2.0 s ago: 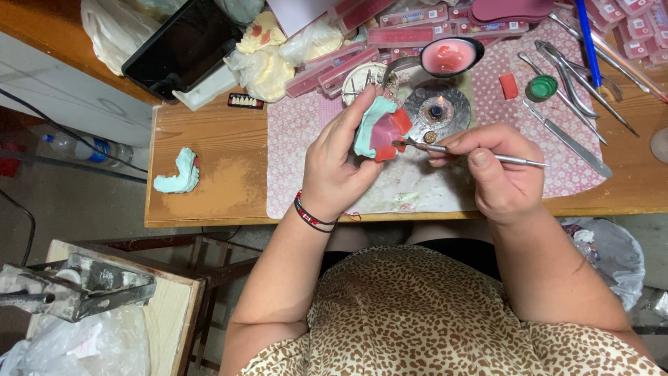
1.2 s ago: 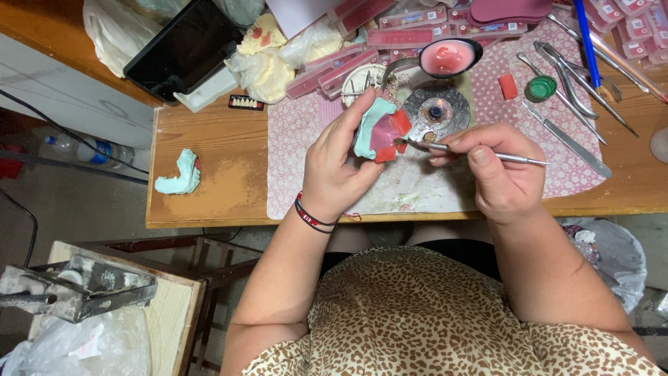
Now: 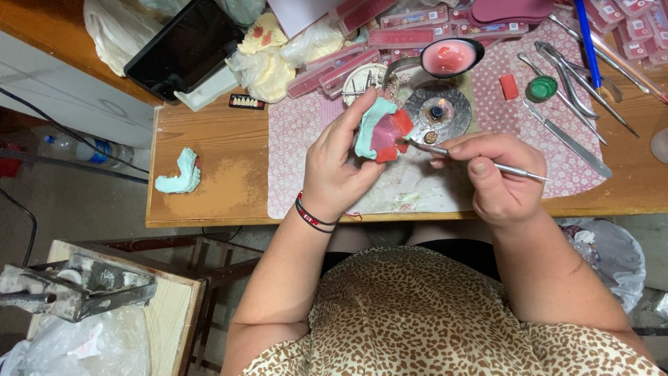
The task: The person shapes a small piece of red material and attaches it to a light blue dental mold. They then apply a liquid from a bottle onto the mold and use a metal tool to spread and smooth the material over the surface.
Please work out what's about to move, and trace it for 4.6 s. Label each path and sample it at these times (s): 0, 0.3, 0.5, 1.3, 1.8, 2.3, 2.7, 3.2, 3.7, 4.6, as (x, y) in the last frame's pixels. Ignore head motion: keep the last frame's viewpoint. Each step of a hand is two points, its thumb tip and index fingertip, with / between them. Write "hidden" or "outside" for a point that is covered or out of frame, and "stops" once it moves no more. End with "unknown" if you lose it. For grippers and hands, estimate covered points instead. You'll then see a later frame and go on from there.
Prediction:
light blue dental mold with pink plate and red wax blocks: (382, 129) (382, 130) (382, 129) (380, 129) (380, 130) (381, 131) (380, 131) (380, 130) (373, 135) (369, 126)
slim metal wax spatula: (475, 160) (475, 160) (475, 161) (468, 165) (459, 171) (465, 173) (471, 168) (470, 169) (473, 156) (512, 113)
left hand: (385, 156)/(371, 95) (380, 158)/(371, 95) (380, 158)/(371, 95) (383, 155)/(367, 92) (385, 158)/(367, 93) (390, 157)/(368, 95) (386, 156)/(369, 96) (386, 155)/(367, 95) (394, 156)/(359, 111) (389, 142)/(358, 97)
right hand: (473, 161)/(455, 153) (477, 160)/(459, 153) (474, 164)/(457, 155) (465, 171)/(450, 158) (454, 179)/(441, 168) (462, 184)/(446, 169) (471, 173)/(456, 158) (463, 176)/(450, 163) (471, 168)/(461, 151) (522, 96)/(503, 103)

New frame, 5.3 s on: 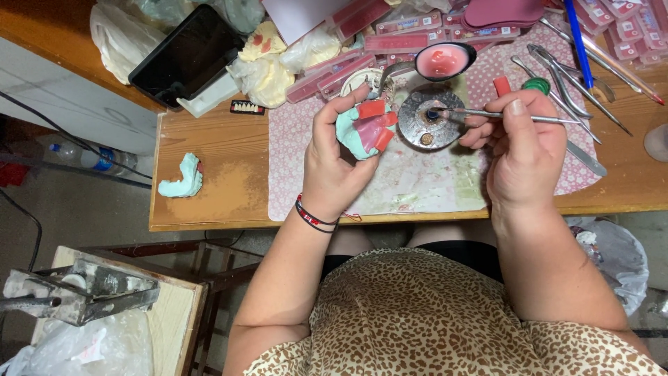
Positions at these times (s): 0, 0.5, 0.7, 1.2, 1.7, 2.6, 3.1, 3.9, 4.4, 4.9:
slim metal wax spatula: (504, 115) (503, 114) (503, 114) (504, 114) (504, 114) (503, 115) (457, 151) (454, 151) (458, 145) (456, 154)
left hand: (385, 143)/(353, 101) (385, 143)/(354, 108) (382, 144)/(354, 110) (381, 147)/(354, 101) (379, 149)/(356, 102) (385, 149)/(359, 107) stops
right hand: (512, 99)/(496, 107) (510, 101)/(494, 106) (510, 101)/(494, 106) (511, 101)/(495, 106) (510, 101)/(495, 106) (510, 101)/(493, 107) (460, 152)/(443, 145) (453, 152)/(439, 147) (460, 146)/(444, 140) (456, 156)/(441, 148)

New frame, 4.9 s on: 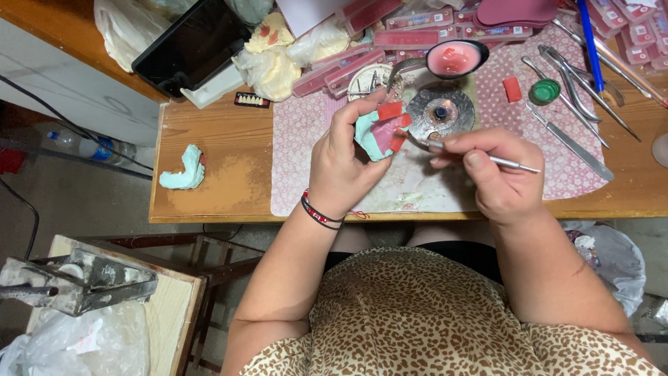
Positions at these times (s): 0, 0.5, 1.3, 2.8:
slim metal wax spatula: (468, 153) (470, 154) (525, 84) (516, 84)
right hand: (468, 155)/(452, 146) (470, 156)/(455, 147) (532, 75)/(519, 73) (534, 73)/(514, 76)

